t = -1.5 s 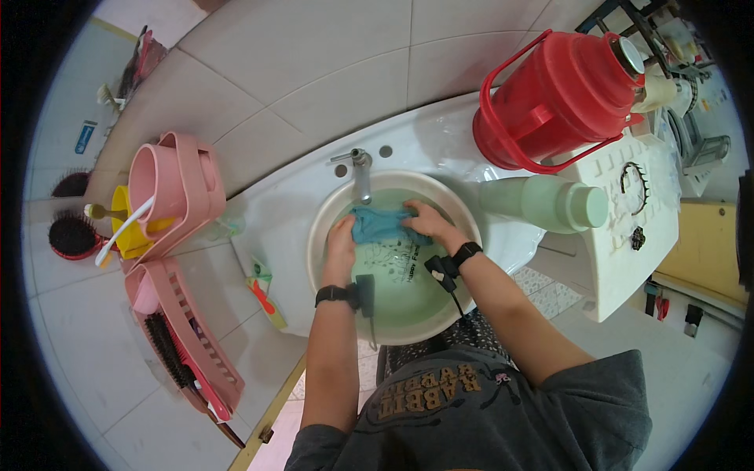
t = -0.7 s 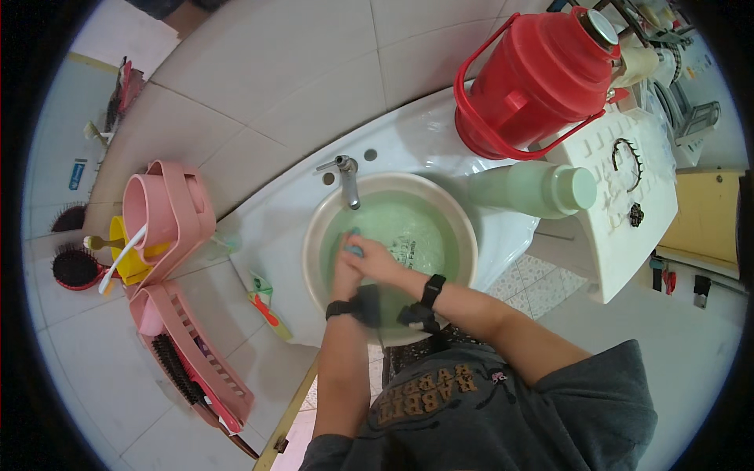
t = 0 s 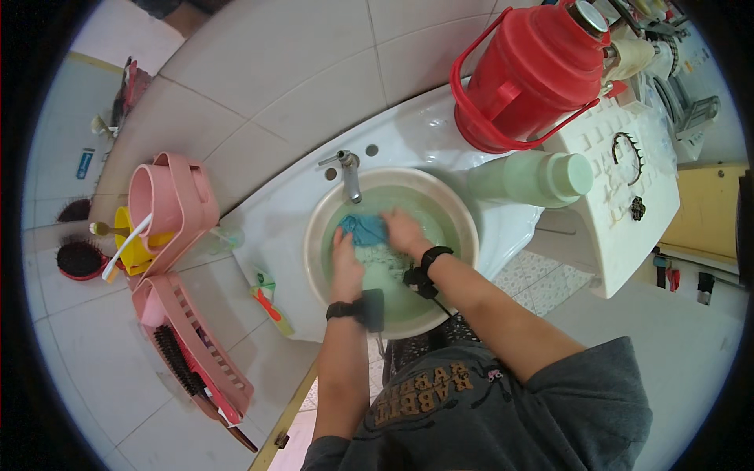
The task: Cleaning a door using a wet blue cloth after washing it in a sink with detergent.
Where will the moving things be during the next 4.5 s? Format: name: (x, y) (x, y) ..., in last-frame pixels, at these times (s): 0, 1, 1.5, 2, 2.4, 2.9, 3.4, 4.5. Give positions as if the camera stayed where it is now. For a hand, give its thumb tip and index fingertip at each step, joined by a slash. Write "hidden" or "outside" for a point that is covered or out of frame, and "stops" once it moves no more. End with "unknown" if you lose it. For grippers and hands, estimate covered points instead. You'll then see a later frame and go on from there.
blue cloth: (364, 230) (368, 234) (385, 225) (386, 231) (381, 232) (380, 242) (373, 249) (369, 266)
left hand: (348, 233)/(343, 224) (352, 238)/(351, 231) (331, 239)/(331, 237) (359, 249)/(339, 244) (358, 245)/(347, 245) (362, 247)/(366, 244) (359, 237)/(377, 226) (344, 253)/(365, 234)
right hand: (388, 225)/(386, 213) (393, 225)/(392, 216) (423, 195)/(422, 193) (419, 219)/(412, 191) (411, 226)/(413, 204) (373, 240)/(373, 237) (375, 281)/(375, 276) (349, 147)/(352, 144)

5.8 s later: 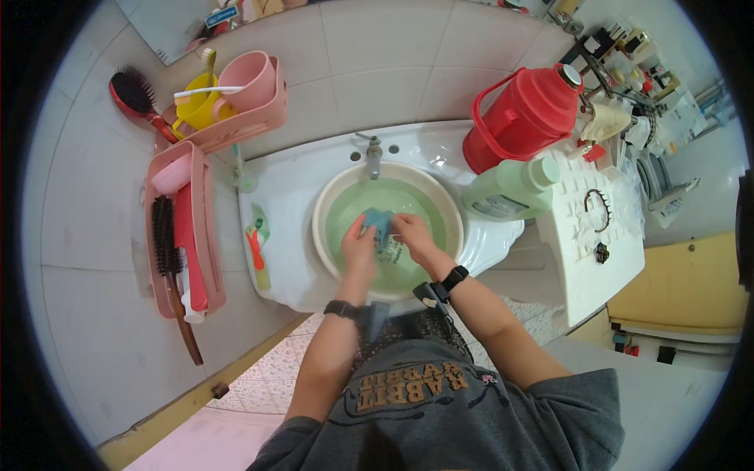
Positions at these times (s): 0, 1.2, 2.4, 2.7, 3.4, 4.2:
left hand: (373, 231)/(364, 214) (367, 222)/(382, 216) (352, 216)/(381, 203) (367, 220)/(393, 206) (359, 225)/(378, 205) (359, 223)/(371, 203)
right hand: (390, 218)/(387, 222) (372, 250)/(373, 246) (447, 232)/(447, 220) (412, 217)/(404, 215) (404, 235)/(397, 224) (409, 230)/(404, 214)

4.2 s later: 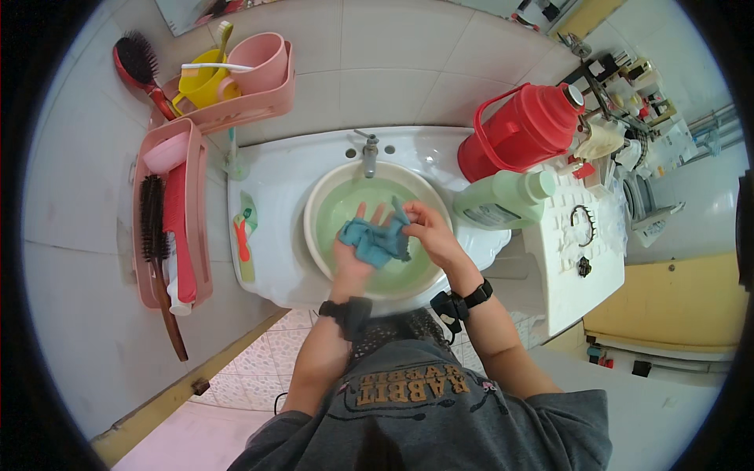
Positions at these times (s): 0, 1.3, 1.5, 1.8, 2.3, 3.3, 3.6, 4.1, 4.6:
blue cloth: (376, 239) (368, 233) (373, 231) (372, 232) (379, 234) (465, 220) (459, 220) (461, 225) (458, 229)
left hand: (351, 221)/(364, 202) (341, 220)/(373, 208) (343, 218)/(372, 207) (340, 219)/(371, 208) (349, 218)/(380, 210) (436, 204)/(461, 196) (432, 202)/(458, 195) (433, 208)/(462, 201) (431, 213)/(459, 206)
right hand: (402, 232)/(398, 215) (526, 182)/(535, 174) (535, 172)/(551, 168) (530, 180)/(543, 171) (522, 181)/(535, 170) (522, 180)/(536, 173) (539, 198)/(530, 178) (539, 187)/(541, 164) (553, 192)/(550, 169)

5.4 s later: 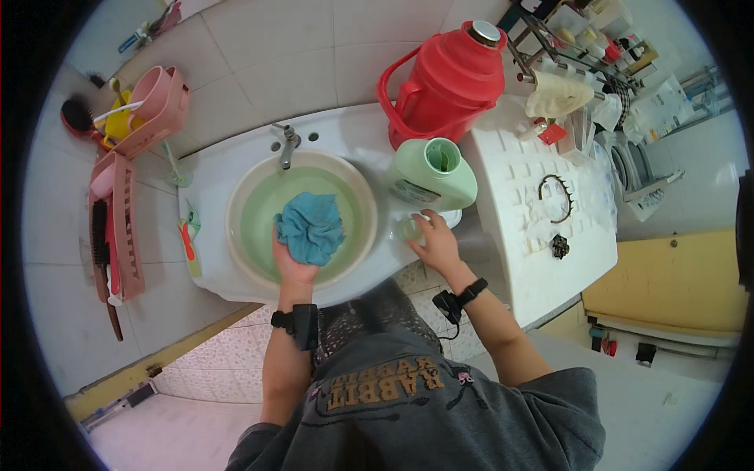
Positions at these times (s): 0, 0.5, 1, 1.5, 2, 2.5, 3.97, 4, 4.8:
blue cloth: (310, 228) (300, 228) (295, 224) (296, 224) (294, 223) (294, 223) (299, 222) (299, 222) (289, 228)
light green detergent bottle: (431, 175) (428, 173) (408, 182) (376, 199) (365, 198) (360, 200) (358, 201) (358, 201) (385, 191)
left hand: (279, 219)/(305, 200) (266, 223)/(289, 202) (262, 222)/(282, 199) (264, 218)/(286, 194) (260, 217)/(286, 191) (262, 216)/(285, 193) (265, 214)/(289, 193) (266, 214)/(289, 193) (258, 216)/(285, 194)
right hand: (415, 239)/(416, 223) (453, 200)/(458, 183) (446, 190)/(445, 172) (410, 206)/(408, 172) (402, 200)/(406, 171) (399, 200)/(405, 172) (403, 202)/(407, 174) (403, 202)/(406, 173) (424, 197)/(432, 177)

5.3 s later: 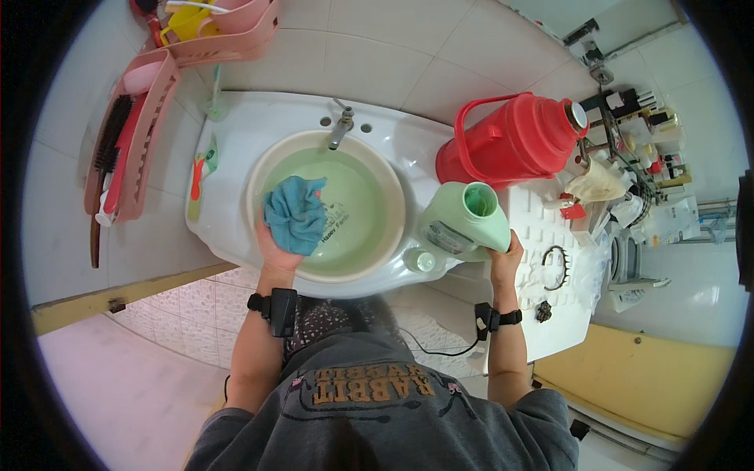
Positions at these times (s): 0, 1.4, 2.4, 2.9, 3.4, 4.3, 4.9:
blue cloth: (295, 214) (288, 204) (290, 205) (290, 204) (296, 204) (298, 213) (304, 227)
light green bottle cap: (421, 260) (419, 259) (514, 208) stops
left hand: (268, 198)/(299, 183) (261, 191)/(294, 174) (264, 191)/(295, 174) (265, 193)/(295, 175) (269, 190)/(301, 174) (273, 187)/(318, 181) (283, 220)/(310, 209)
right hand: (488, 241)/(492, 235) (425, 273)/(429, 254) (521, 221)/(519, 194) (522, 211)/(534, 189) (509, 212)/(519, 186) (369, 211)/(370, 199) (335, 224)/(331, 223)

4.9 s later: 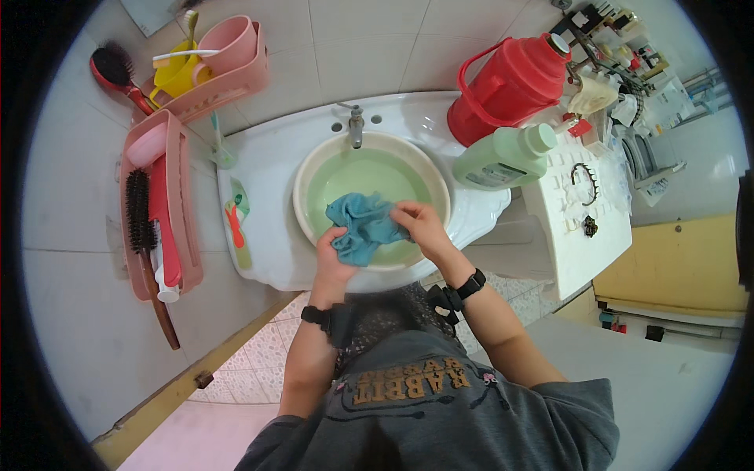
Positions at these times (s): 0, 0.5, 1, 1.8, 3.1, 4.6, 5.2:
blue cloth: (364, 226) (375, 225) (379, 213) (381, 221) (374, 231) (379, 228) (379, 227)
left hand: (343, 228)/(362, 209) (350, 212)/(372, 205) (355, 202)/(368, 201) (370, 201)/(375, 202) (365, 199)/(373, 200) (369, 199)/(374, 201) (362, 198)/(370, 200)
right hand: (392, 213)/(387, 214) (395, 196)/(395, 203) (398, 184)/(393, 190) (378, 195)/(379, 197) (366, 193)/(369, 199) (372, 195)/(375, 203) (367, 196)/(369, 204)

